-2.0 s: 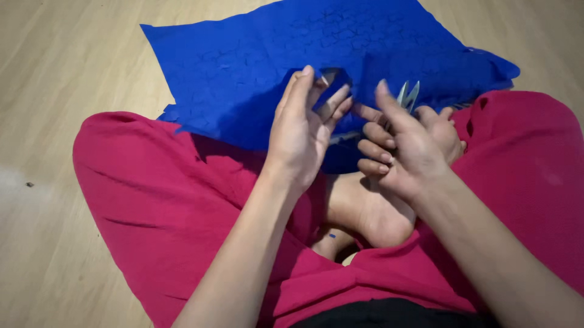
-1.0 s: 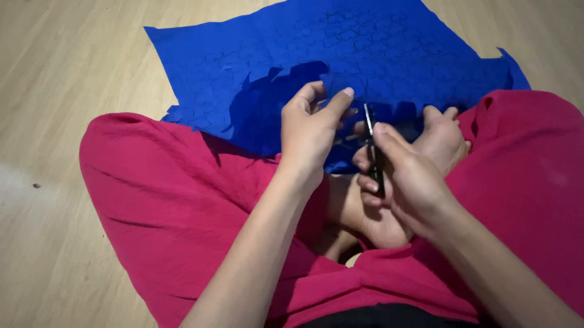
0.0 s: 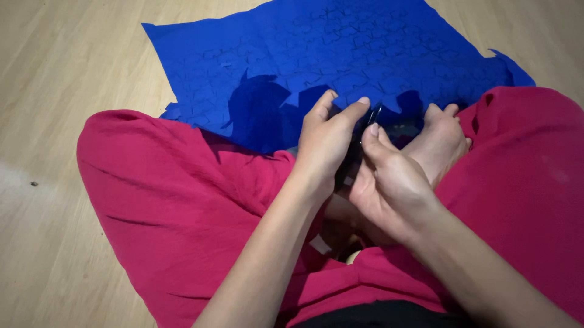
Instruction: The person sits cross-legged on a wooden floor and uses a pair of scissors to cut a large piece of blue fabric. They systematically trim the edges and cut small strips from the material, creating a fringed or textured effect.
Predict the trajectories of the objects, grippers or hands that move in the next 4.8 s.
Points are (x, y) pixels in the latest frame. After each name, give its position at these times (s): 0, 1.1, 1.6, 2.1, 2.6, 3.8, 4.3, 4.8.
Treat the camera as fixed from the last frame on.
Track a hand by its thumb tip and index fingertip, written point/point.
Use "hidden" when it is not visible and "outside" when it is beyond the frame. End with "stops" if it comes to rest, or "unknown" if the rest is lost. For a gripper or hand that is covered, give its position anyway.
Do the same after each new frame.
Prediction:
black thread snips: (360, 141) (357, 135) (364, 124) (361, 140) (362, 125) (365, 130) (368, 131) (372, 128)
left hand: (365, 99)/(341, 89) (335, 98)/(352, 123) (351, 102)/(357, 127) (345, 101)/(356, 122) (346, 98)/(353, 126) (350, 102)/(356, 128) (353, 108)/(358, 134) (357, 109)/(362, 135)
right hand: (366, 127)/(348, 111) (359, 127)/(342, 118) (367, 123)/(354, 112) (372, 123)/(355, 112) (364, 126)/(357, 116) (368, 125)/(352, 112) (375, 119)/(363, 108) (380, 119)/(375, 111)

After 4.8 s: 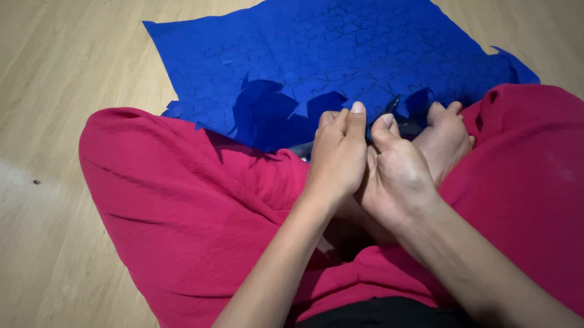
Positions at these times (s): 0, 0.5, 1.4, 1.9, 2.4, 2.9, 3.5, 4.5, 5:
black thread snips: (374, 126) (363, 142) (369, 151) (372, 147) (373, 145) (374, 146) (393, 87) (369, 88) (360, 83)
left hand: (358, 107)/(364, 132) (365, 111)/(359, 106) (353, 112)/(348, 99) (345, 108)/(321, 77) (347, 113)/(348, 102) (347, 115)/(345, 106) (319, 101)/(315, 92) (323, 97)/(318, 90) (338, 107)/(333, 90)
right hand: (382, 117)/(377, 109) (370, 115)/(373, 107) (369, 125)/(350, 132) (364, 123)/(368, 138) (367, 119)/(364, 133) (365, 121)/(368, 132) (374, 99)/(374, 72) (361, 96)/(362, 71) (356, 93)/(350, 71)

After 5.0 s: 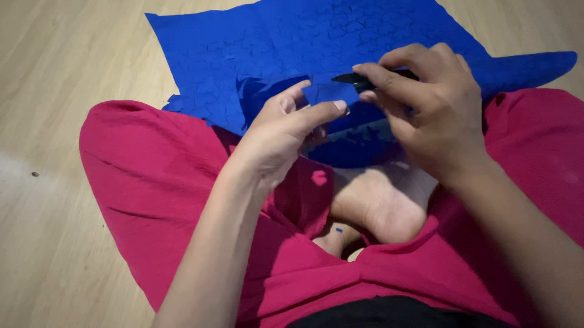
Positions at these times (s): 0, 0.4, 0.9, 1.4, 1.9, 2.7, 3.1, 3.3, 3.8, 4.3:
black thread snips: (367, 81) (365, 86) (365, 89) (356, 95) (354, 99) (335, 106) (412, 65) (394, 88) (391, 97) (385, 98)
small blue fabric piece: hidden hidden hidden hidden hidden hidden (344, 83) (353, 95) (355, 107) (349, 116)
left hand: (344, 105)/(339, 88) (347, 108)/(318, 76) (350, 111)/(316, 83) (350, 117)/(309, 93) (351, 122)/(347, 109) (359, 129)/(320, 84) (356, 93)/(337, 69) (364, 103)/(350, 87) (338, 103)/(340, 104) (344, 119)/(339, 115)
right hand: (362, 91)/(357, 69) (363, 92)/(356, 72) (360, 88)/(357, 72) (365, 91)/(350, 84) (358, 93)/(342, 91) (366, 91)/(338, 99) (422, 36)/(386, 57) (366, 84)/(376, 99) (376, 95)/(373, 114) (363, 112)/(364, 109)

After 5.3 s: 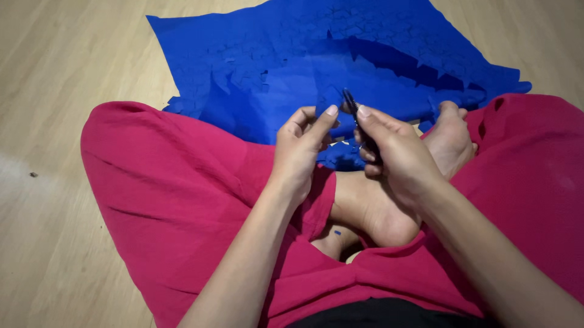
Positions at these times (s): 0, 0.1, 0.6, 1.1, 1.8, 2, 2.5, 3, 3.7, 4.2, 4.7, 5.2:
black thread snips: (362, 126) (365, 128) (363, 127) (367, 127) (365, 130) (364, 132) (365, 131) (375, 125) (382, 123) (366, 129) stops
small blue fabric piece: (330, 97) (325, 95) (337, 100) (339, 100) (336, 99) (335, 102) (340, 102) (338, 103) (325, 92) (336, 92) (338, 92) (341, 91)
left hand: (335, 110)/(331, 115) (330, 107)/(327, 111) (343, 112)/(340, 115) (345, 114)/(341, 117) (348, 105)/(344, 109) (343, 106)/(341, 109) (347, 108)/(344, 111) (345, 112)/(343, 112) (330, 96)/(327, 106) (346, 101)/(338, 104) (348, 104)/(341, 105) (354, 102)/(347, 104)
right hand: (358, 110)/(345, 108) (362, 110)/(347, 107) (359, 110)/(347, 112) (361, 108)/(348, 113) (360, 111)/(346, 113) (358, 113)/(346, 114) (360, 113)/(348, 110) (373, 102)/(353, 99) (395, 89)/(358, 100) (363, 110)/(350, 102) (365, 109)/(351, 111) (367, 110)/(352, 109)

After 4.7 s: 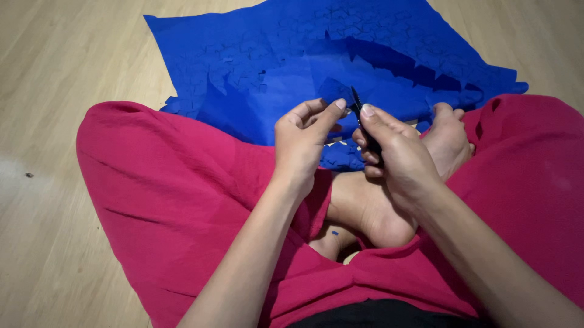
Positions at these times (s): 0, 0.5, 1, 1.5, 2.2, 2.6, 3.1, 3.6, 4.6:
left hand: (345, 104)/(338, 105) (351, 103)/(344, 104) (347, 99)/(344, 102) (348, 98)/(347, 105) (350, 102)/(348, 109) (348, 103)/(347, 109) (343, 95)/(344, 102) (344, 96)/(342, 101) (332, 105)/(331, 111)
right hand: (362, 109)/(348, 111) (364, 110)/(349, 109) (365, 110)/(349, 107) (365, 110)/(351, 105) (367, 108)/(353, 111) (365, 109)/(350, 112) (363, 111)/(348, 114) (361, 113)/(346, 112) (354, 118)/(339, 116)

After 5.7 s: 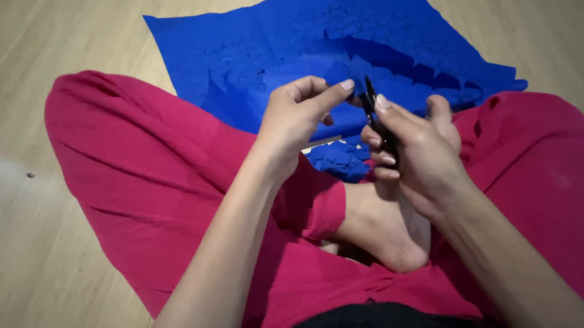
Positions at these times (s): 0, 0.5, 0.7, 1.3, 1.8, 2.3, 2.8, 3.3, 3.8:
black thread snips: (380, 123) (388, 103) (376, 100) (352, 114) (349, 121) stops
small blue fabric piece: (344, 77) (348, 99) (339, 97) (325, 80) (327, 86) (328, 88) (338, 93) stops
left hand: (350, 83)/(335, 103) (355, 109)/(341, 118) (340, 97)/(335, 112) (322, 78)/(321, 91) (322, 84)/(320, 98) (324, 86)/(314, 106) (338, 93)/(344, 112) (336, 93)/(339, 116) (335, 92)/(338, 115)
right hand: (375, 99)/(379, 115) (358, 94)/(374, 112) (348, 96)/(360, 104) (347, 91)/(342, 104) (341, 97)/(338, 109) (342, 100)/(341, 112) (346, 104)/(338, 107) (346, 103)/(334, 107) (344, 104)/(338, 112)

